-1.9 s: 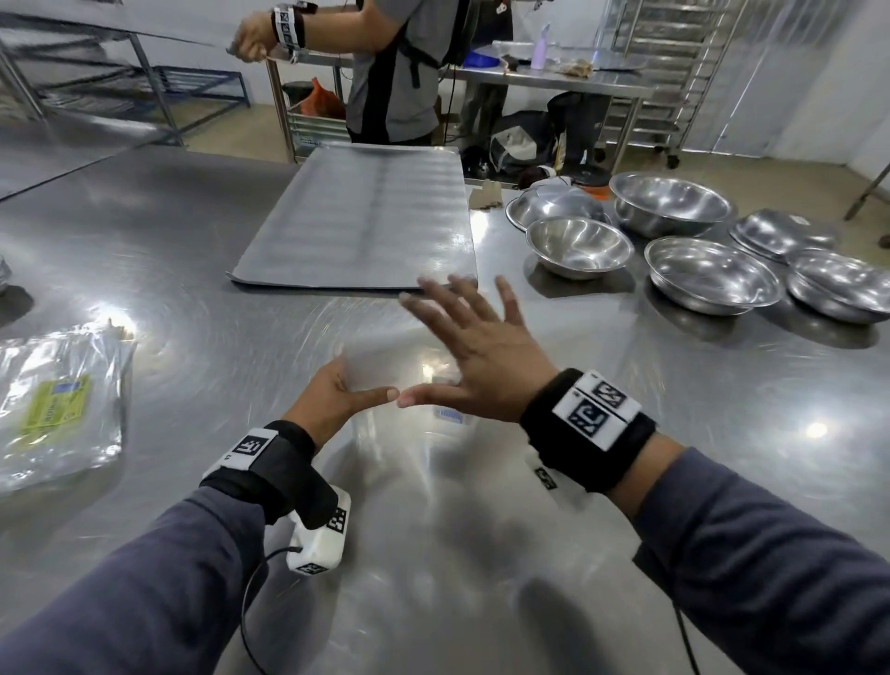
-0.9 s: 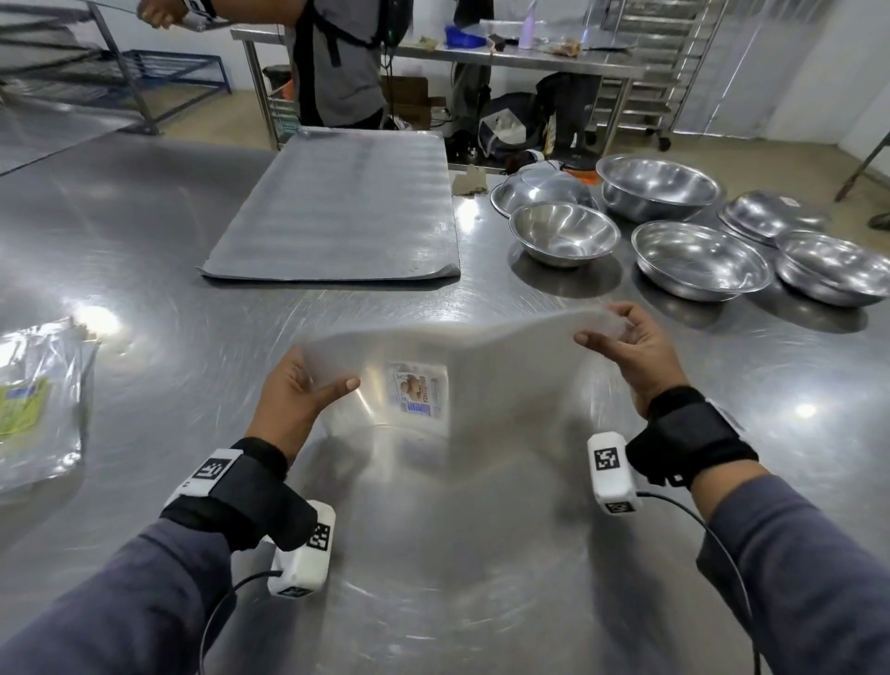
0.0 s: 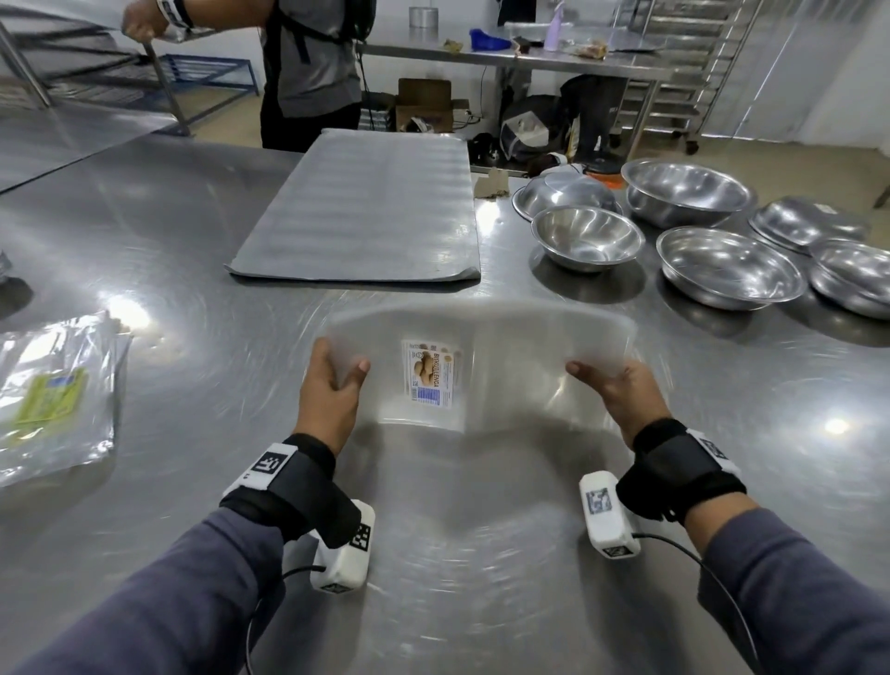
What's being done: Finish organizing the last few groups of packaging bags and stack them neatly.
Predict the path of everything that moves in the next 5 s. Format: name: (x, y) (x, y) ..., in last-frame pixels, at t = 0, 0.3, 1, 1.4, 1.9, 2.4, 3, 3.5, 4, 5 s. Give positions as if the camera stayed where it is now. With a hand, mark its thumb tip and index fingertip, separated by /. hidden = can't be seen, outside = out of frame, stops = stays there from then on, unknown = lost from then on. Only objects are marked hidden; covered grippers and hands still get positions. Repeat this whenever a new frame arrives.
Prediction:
stack of clear bags with white labels: (476, 369) (470, 363) (465, 339) (458, 347) (460, 347) (459, 348) (472, 353) (474, 363) (476, 350) (477, 351)
left hand: (364, 359)/(349, 348) (368, 339)/(366, 341) (368, 343)/(366, 325) (354, 343)/(339, 327) (354, 343)/(343, 324) (350, 343)/(344, 337) (349, 337)/(350, 339) (357, 339)/(360, 339) (356, 337)/(355, 348) (356, 331)/(372, 320)
right hand: (566, 366)/(567, 356) (559, 353)/(554, 343) (537, 353)/(546, 319) (549, 355)/(558, 338) (556, 355)/(575, 338) (554, 354)/(566, 337) (567, 357)/(568, 348) (592, 349)/(589, 341) (588, 352)/(585, 348) (590, 357)/(583, 349)

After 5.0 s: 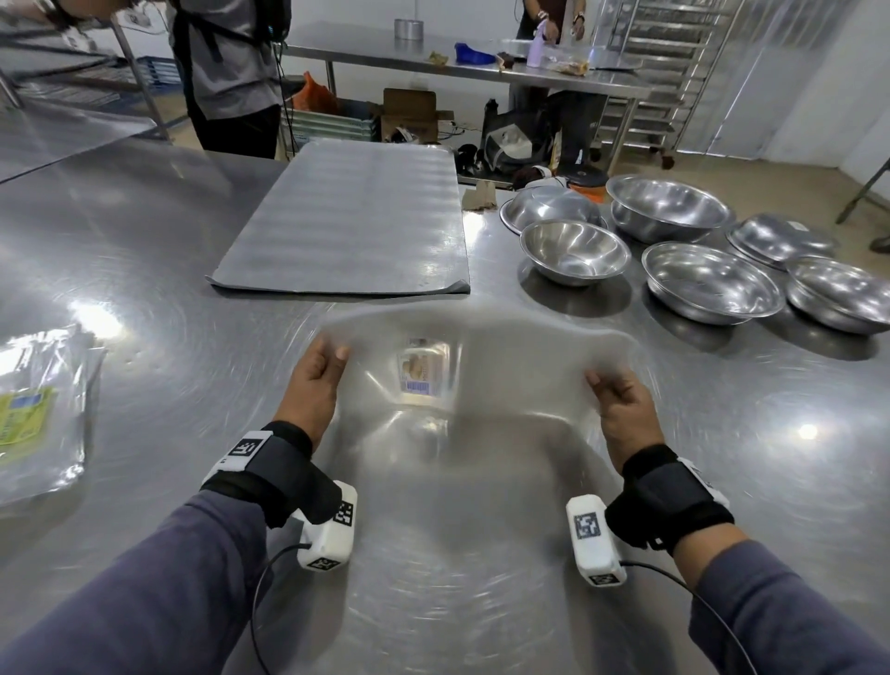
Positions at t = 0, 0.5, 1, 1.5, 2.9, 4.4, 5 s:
stack of clear bags with white labels: (470, 369) (490, 383) (761, 450) outside outside outside outside
left hand: (346, 348)/(362, 337) (373, 348)/(368, 366) (566, 357)/(566, 376) outside outside outside outside
right hand: (582, 374)/(575, 366) (611, 387)/(606, 386) outside outside outside outside outside

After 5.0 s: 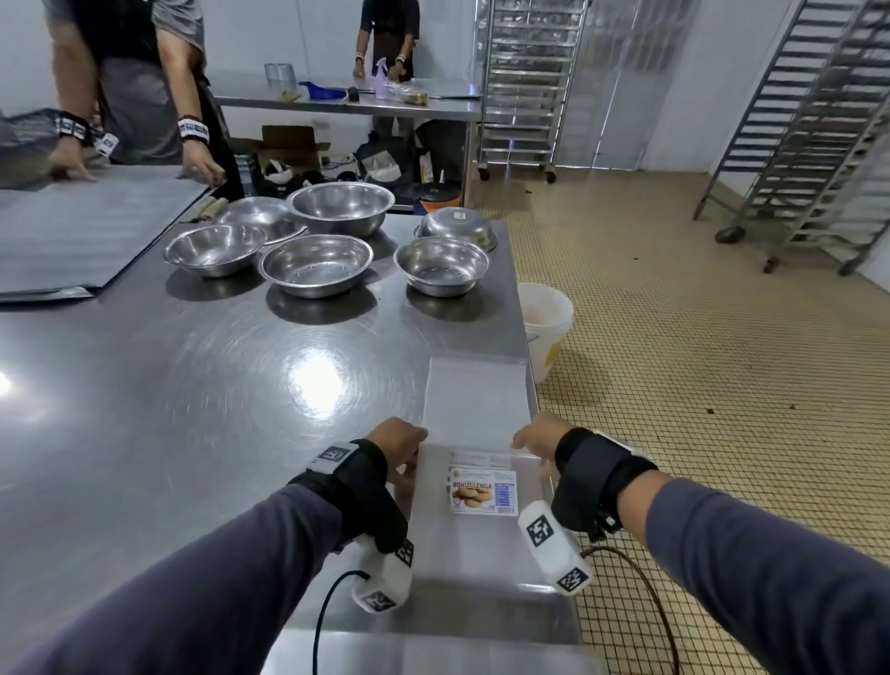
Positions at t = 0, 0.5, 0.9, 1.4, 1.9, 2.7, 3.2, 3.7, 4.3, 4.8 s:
left hand: (426, 434)/(428, 446) (418, 436)/(420, 450) (409, 469)/(409, 488) (414, 460)/(412, 478) (427, 404)/(425, 408) (467, 376)/(462, 351) (468, 375)/(463, 359) (423, 379)/(409, 380) (441, 427)/(435, 438) (443, 432)/(420, 413)
right hand: (518, 442)/(531, 432) (522, 452)/(532, 443) (519, 482)/(531, 471) (521, 475)/(534, 468) (517, 432)/(535, 415) (491, 621)/(457, 543) (484, 612)/(452, 543) (512, 438)/(522, 400) (518, 454)/(529, 453) (543, 454)/(555, 456)

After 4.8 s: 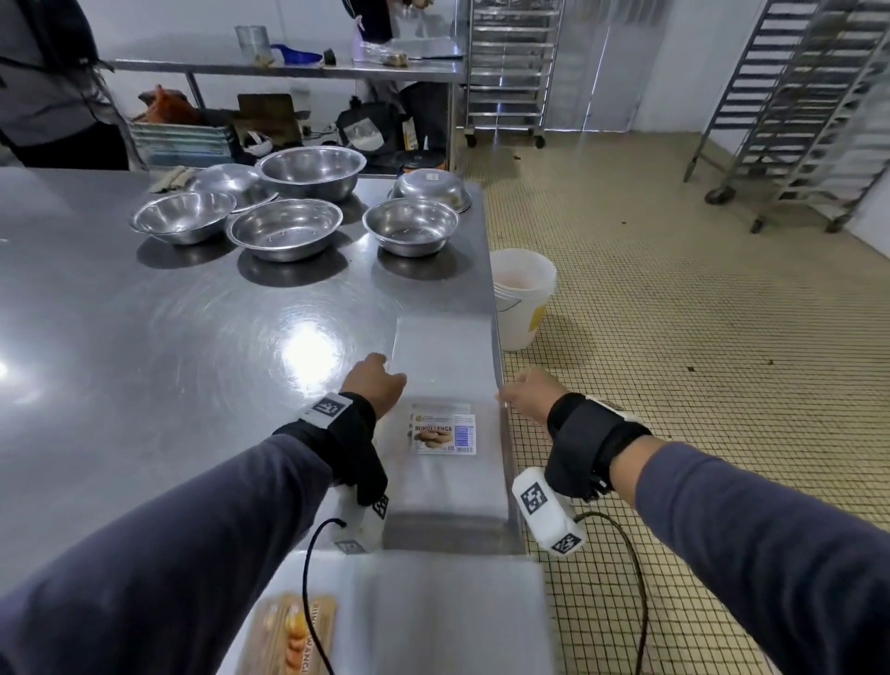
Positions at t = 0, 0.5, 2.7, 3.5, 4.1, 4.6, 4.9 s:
single clear bag with orange label: hidden outside outside (710, 620) outside outside outside
left hand: (402, 376)/(382, 362) (554, 447)/(537, 412) outside (711, 610)/(692, 600) (869, 569)/outside (709, 621)/(737, 563) (517, 619)/(559, 524)
right hand: (498, 394)/(508, 395) (590, 472)/(618, 434) (580, 670)/(578, 647) (707, 667)/(688, 612) outside/(869, 495) (740, 527)/(661, 568) (599, 490)/(517, 526)

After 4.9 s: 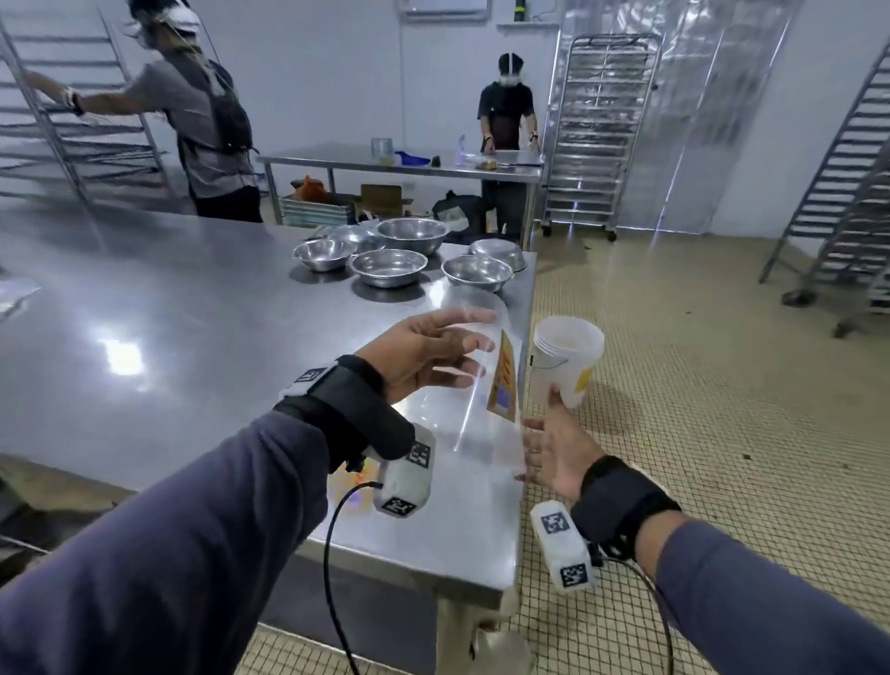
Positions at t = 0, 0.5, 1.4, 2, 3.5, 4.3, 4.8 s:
single clear bag with orange label: (489, 387) (418, 345) (395, 458) (406, 492) stops
left hand: (471, 342)/(492, 315) (361, 284)/(384, 259) (312, 425)/(308, 422) (320, 445)/(314, 437) (310, 458)/(307, 426) (415, 567)/(455, 485) (421, 564)/(460, 494)
right hand: (544, 378)/(502, 418) (449, 371)/(418, 398) (491, 475)/(501, 468) (488, 519)/(512, 499) (486, 500)/(506, 500) (490, 471)/(494, 456) (484, 472)/(485, 459)

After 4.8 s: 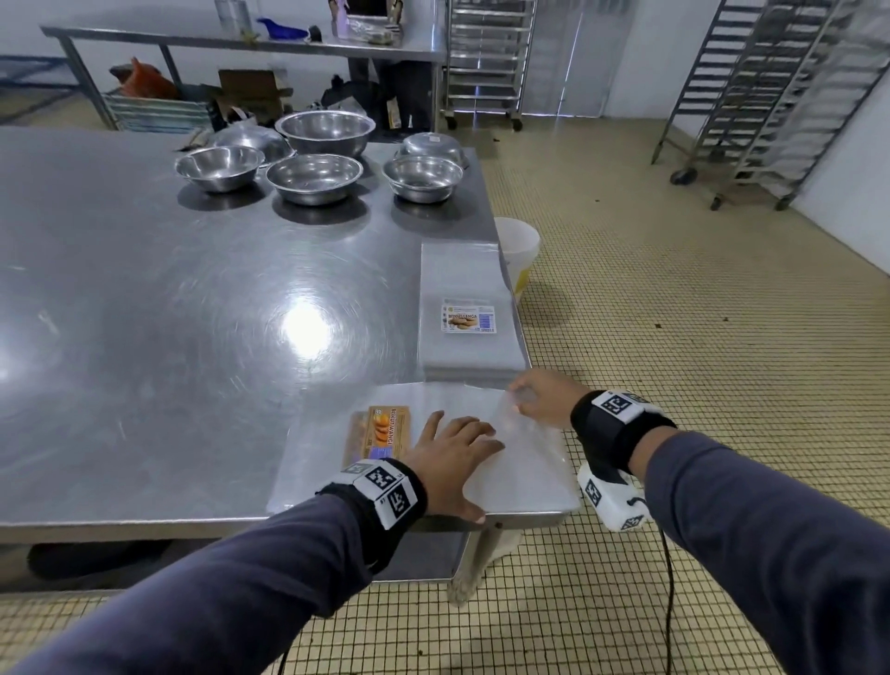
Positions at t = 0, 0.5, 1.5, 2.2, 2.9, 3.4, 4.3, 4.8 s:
left hand: (488, 511)/(505, 431) (386, 522)/(392, 402) (279, 426)/(267, 389) outside outside outside outside outside
right hand: (520, 402)/(512, 388) (402, 393)/(401, 361) (326, 390)/(327, 358) outside outside outside outside outside

